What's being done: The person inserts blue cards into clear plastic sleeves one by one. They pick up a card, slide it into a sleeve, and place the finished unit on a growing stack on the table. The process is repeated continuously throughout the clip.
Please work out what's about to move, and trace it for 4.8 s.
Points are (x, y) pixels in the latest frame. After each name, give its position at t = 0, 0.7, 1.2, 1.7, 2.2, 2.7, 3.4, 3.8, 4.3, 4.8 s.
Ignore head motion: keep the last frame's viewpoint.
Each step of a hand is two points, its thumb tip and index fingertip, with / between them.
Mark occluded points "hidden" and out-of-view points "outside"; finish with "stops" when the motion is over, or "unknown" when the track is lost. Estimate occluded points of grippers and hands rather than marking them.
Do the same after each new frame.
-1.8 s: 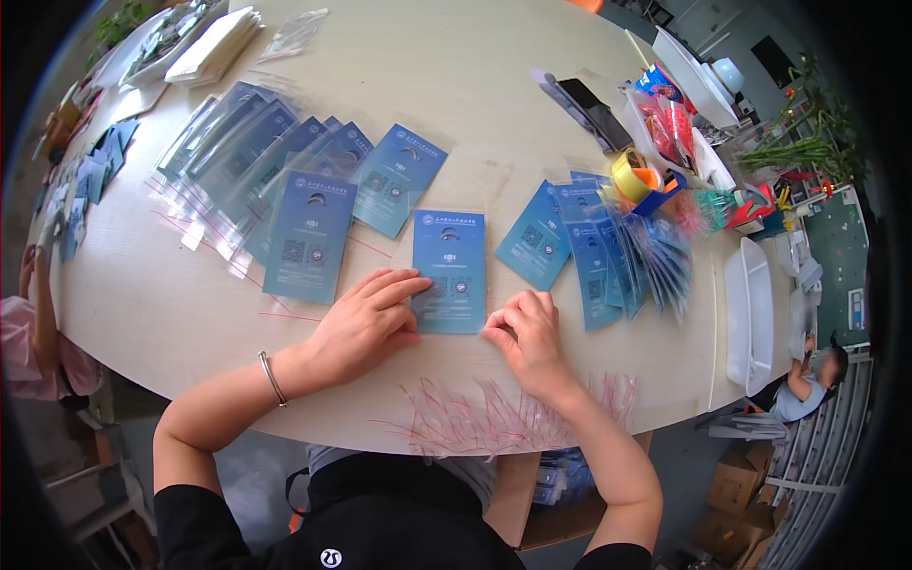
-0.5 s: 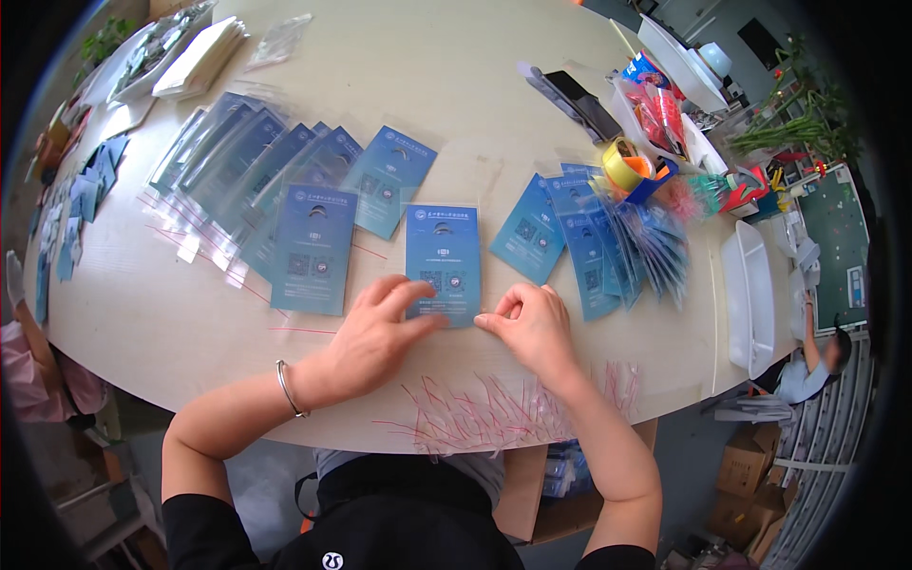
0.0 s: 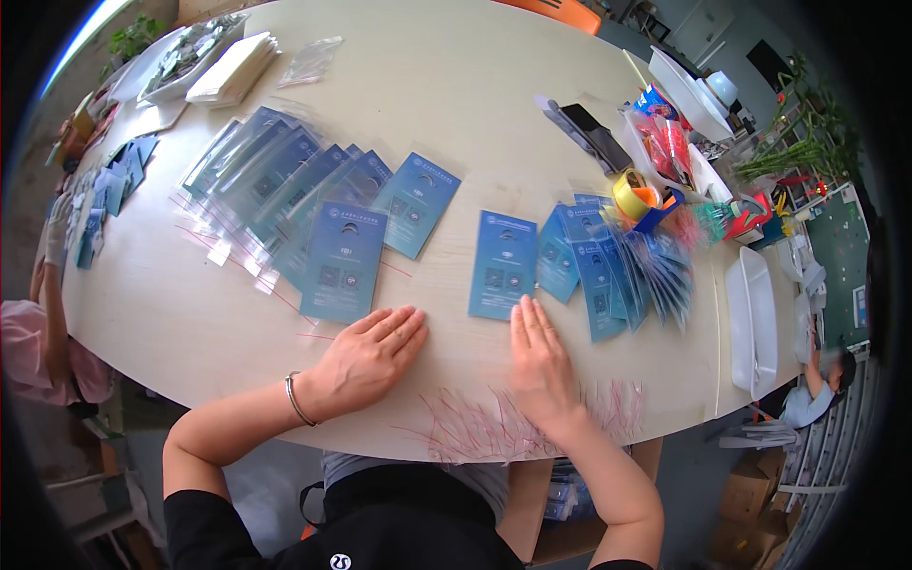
blue card in clear sleeve: (503, 265) (558, 266) stops
blue card in clear sleeve: (416, 205) (484, 261) (475, 272) (460, 269) (455, 266) (452, 271) (465, 279) (467, 281) (467, 281) (509, 274)
blue card in clear sleeve: (343, 262) (343, 262) (343, 262) (343, 262) (343, 262) (343, 262) (343, 262) (343, 262) (343, 262) (369, 281)
thin red and clear peel-off strip: hidden (468, 330) (475, 345) (476, 339) (561, 392) (628, 394) hidden hidden hidden hidden
left hand: (399, 356)/(422, 321) (465, 321)/(501, 301) (465, 334)/(499, 310) (457, 332)/(490, 302) (454, 330)/(485, 298) (449, 333)/(483, 294) (427, 353)/(434, 330) (429, 332)/(421, 327) (429, 330)/(436, 311) (383, 335)/(410, 300)
right hand: (525, 348)/(521, 307) (517, 348)/(511, 323) (493, 356)/(499, 346) (496, 352)/(505, 347) (572, 399)/(577, 399) (626, 389)/(629, 382) (497, 335)/(502, 330) (498, 334)/(504, 334) (502, 331)/(509, 322) (523, 347)/(528, 310)

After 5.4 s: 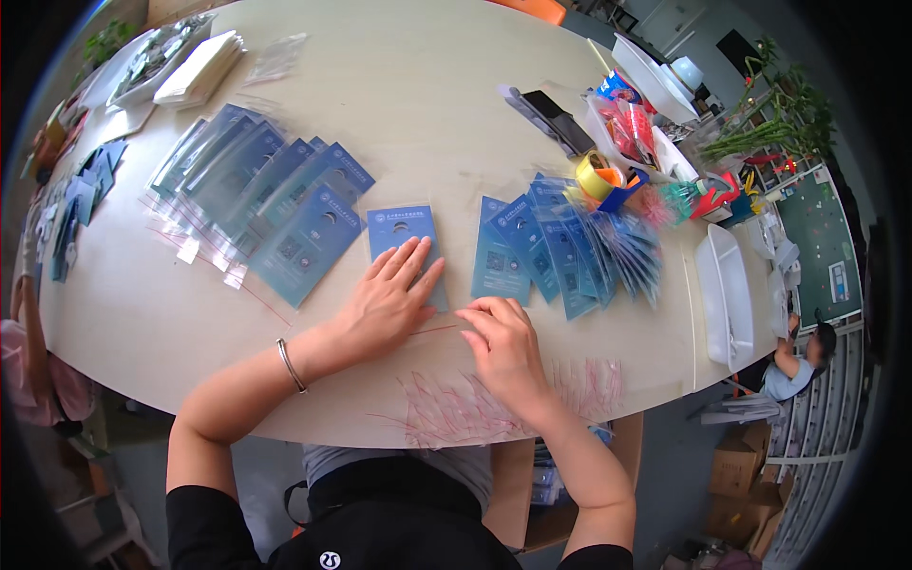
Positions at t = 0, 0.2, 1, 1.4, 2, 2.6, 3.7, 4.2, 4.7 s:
blue card in clear sleeve: (406, 262) (405, 261) (408, 262) (410, 266) (420, 270) (425, 271) (451, 257) (477, 251) (477, 251)
blue card in clear sleeve: (306, 244) (306, 244) (306, 244) (306, 244) (306, 244) (306, 244) (314, 248) (399, 268) (395, 271)
thin red and clear peel-off strip: (433, 329) (430, 331) (626, 385) hidden hidden hidden hidden hidden hidden
thin red and clear peel-off strip: (265, 304) (265, 304) (265, 304) (265, 304) (265, 304) (265, 304) hidden (389, 343) (410, 347)
left hand: (426, 309)/(436, 258) (428, 316)/(437, 261) (422, 322)/(430, 260) (425, 320)/(435, 270) (390, 343)/(385, 325) (384, 323)/(379, 321) (318, 319)/(326, 280) (390, 319)/(412, 287) (407, 328)/(430, 288)
right hand: (465, 336)/(461, 315) (455, 333)/(457, 322) (633, 396)/(636, 391) (468, 320)/(466, 303) (458, 324)/(463, 322) (459, 321)/(465, 326) (483, 331)/(472, 297) (462, 333)/(456, 307) (435, 357)/(443, 352)

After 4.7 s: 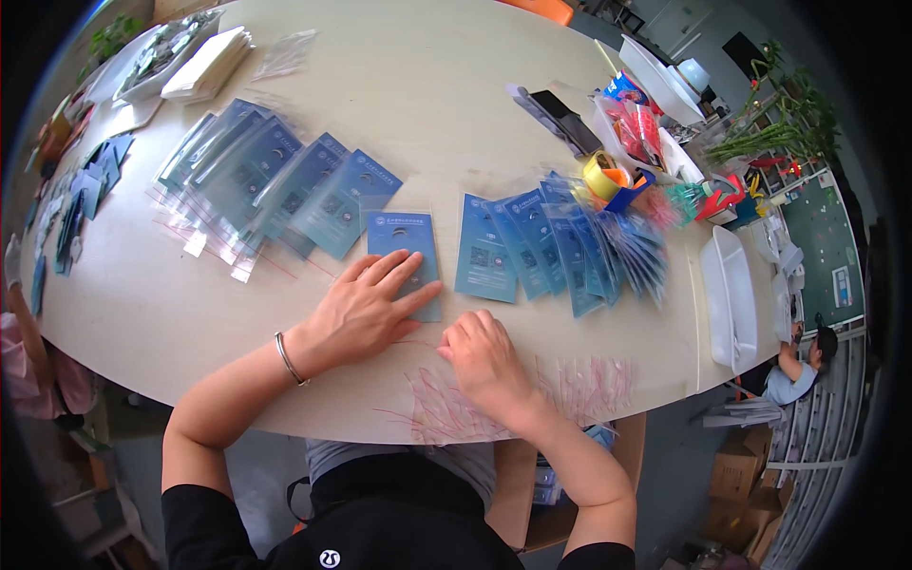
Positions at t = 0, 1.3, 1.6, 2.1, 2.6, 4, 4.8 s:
blue card in clear sleeve: (403, 266) (406, 271) (411, 274) (409, 274) (411, 276) (488, 250) (488, 250)
blue card in clear sleeve: (346, 204) (346, 204) (346, 204) (346, 204) (346, 204) (400, 254) (397, 259)
thin red and clear peel-off strip: hidden hidden hidden hidden hidden (414, 329) (644, 370)
left hand: (414, 324)/(437, 284) (406, 330)/(419, 305) (371, 351)/(371, 331) (373, 335)/(367, 327) (371, 330)/(374, 309) (409, 318)/(438, 282) (404, 323)/(426, 274)
right hand: (442, 353)/(449, 348) (448, 335)/(450, 329) (444, 331)/(451, 330) (446, 328)/(456, 328) (445, 328)/(459, 332) (455, 336)/(451, 314) (630, 395)/(634, 396)

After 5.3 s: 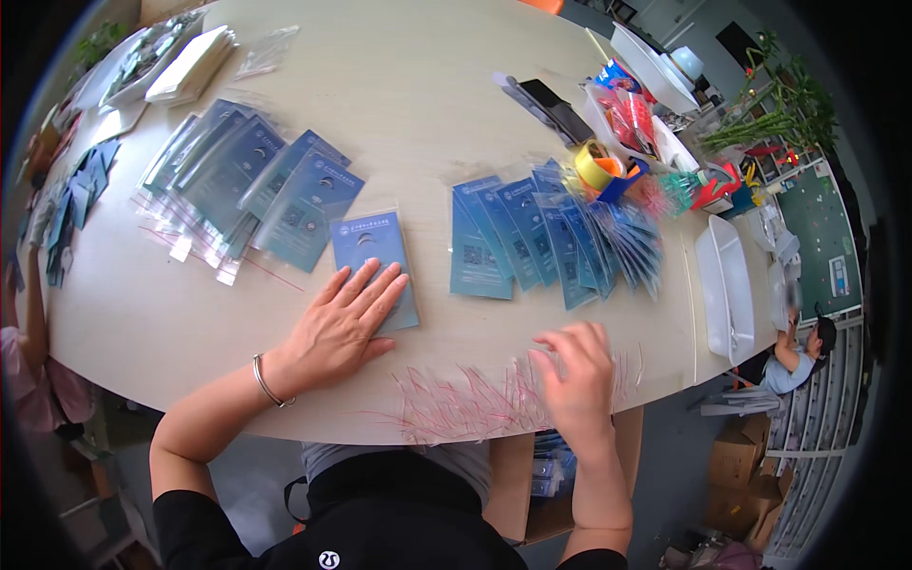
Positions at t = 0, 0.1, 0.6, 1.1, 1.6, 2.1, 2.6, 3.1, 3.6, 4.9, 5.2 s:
blue card in clear sleeve: (376, 271) (381, 272) (385, 272) (398, 274) (390, 275) (392, 270) (390, 269) (479, 241) (468, 236) stops
blue card in clear sleeve: (308, 211) (308, 211) (308, 211) (308, 211) (308, 211) (308, 211) (308, 211) (374, 248) (382, 258) (386, 265) (378, 271)
thin red and clear peel-off strip: (276, 275) (276, 275) (276, 275) (276, 275) (276, 275) (276, 275) (276, 275) (336, 303) (402, 331) hidden hidden
left hand: (388, 344)/(402, 275) (391, 343)/(404, 277) (384, 346)/(390, 308) (357, 339)/(355, 330) (354, 333)/(348, 332) (370, 352)/(396, 319) (377, 378)/(379, 321) (385, 342)/(390, 294) (403, 312)/(420, 265) (395, 324)/(400, 261) (402, 332)/(409, 269)
right hand: (539, 357)/(542, 341) (478, 336)/(477, 311) (437, 326)/(440, 324) (435, 326)/(441, 326) (432, 321)/(443, 323) (441, 318)/(452, 318) (393, 381)/(414, 310) (459, 321)/(486, 275) (431, 337)/(430, 321) (487, 329)/(492, 304) (434, 326)/(428, 308)

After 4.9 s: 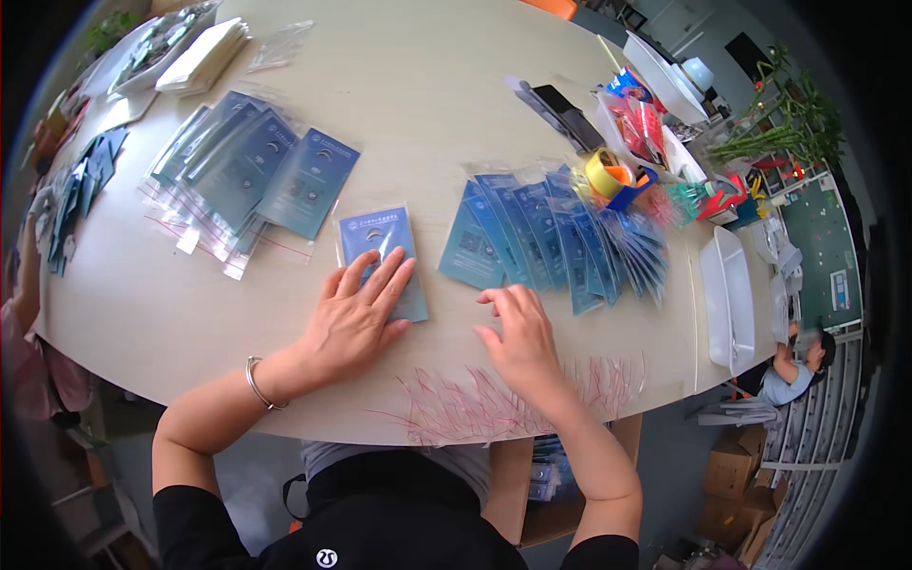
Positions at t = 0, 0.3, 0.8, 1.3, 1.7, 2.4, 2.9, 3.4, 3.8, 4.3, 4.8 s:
blue card in clear sleeve: (385, 265) (377, 271) (379, 278) (384, 276) (386, 276) (378, 260) (477, 231) stops
blue card in clear sleeve: (309, 184) (309, 184) (309, 184) (309, 184) (309, 184) (309, 184) (363, 223) (382, 248) (376, 248) (372, 249) (367, 242)
thin red and clear peel-off strip: (286, 248) (286, 248) (286, 248) (286, 248) (286, 248) (286, 248) (334, 286) (386, 325) (385, 325) (388, 324) (397, 315)
left hand: (393, 325)/(399, 262) (400, 332)/(408, 270) (365, 359)/(357, 333) (356, 337)/(345, 329) (352, 330)/(345, 321) (352, 355)/(373, 314) (373, 307)/(379, 263) (380, 311)/(397, 263) (374, 301)/(398, 260) (374, 312)/(393, 257) (370, 306)/(385, 248)
right hand: (485, 330)/(490, 305) (432, 327)/(427, 308) (429, 329)/(433, 322) (427, 327)/(435, 323) (426, 324)/(436, 326) (417, 341)/(414, 299) (463, 311)/(473, 278) (436, 329)/(430, 310) (414, 334)/(415, 327) (414, 328)/(421, 322) (435, 329)/(442, 320)

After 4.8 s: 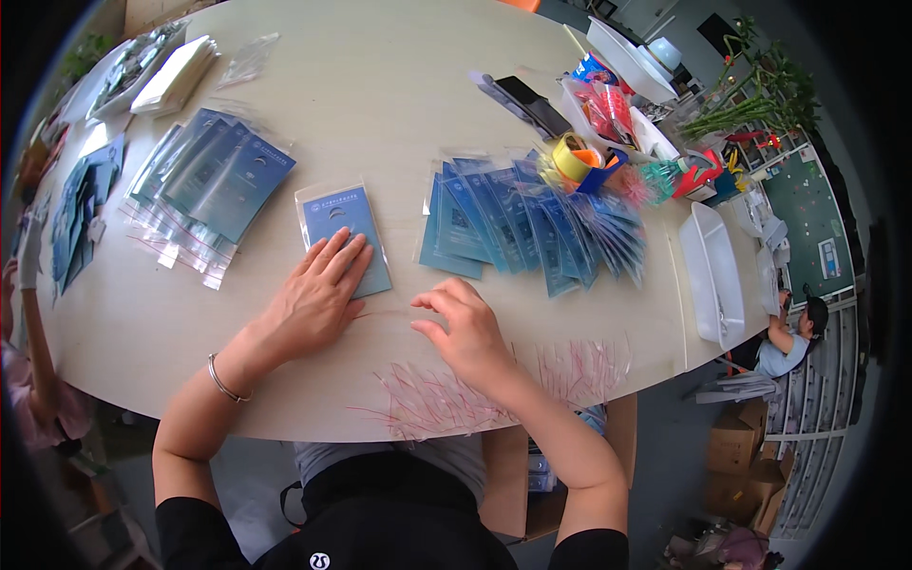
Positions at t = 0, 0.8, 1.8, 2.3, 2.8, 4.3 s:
blue card in clear sleeve: (346, 242) (346, 242) (346, 278) (352, 281) (354, 282) (445, 236)
blue card in clear sleeve: (241, 187) (241, 187) (241, 187) (241, 187) (241, 187) (319, 245)
thin red and clear peel-off strip: (379, 312) (628, 357) hidden hidden hidden hidden
left hand: (353, 305)/(364, 248) (351, 318)/(369, 257) (334, 368)/(340, 318) (329, 345)/(320, 338) (324, 342)/(314, 342) (347, 300)/(368, 256)
right hand: (417, 323)/(423, 314) (637, 379)/(638, 379) (406, 323)/(404, 317) (400, 331)/(405, 326) (398, 329)/(408, 329) (408, 320)/(392, 298)

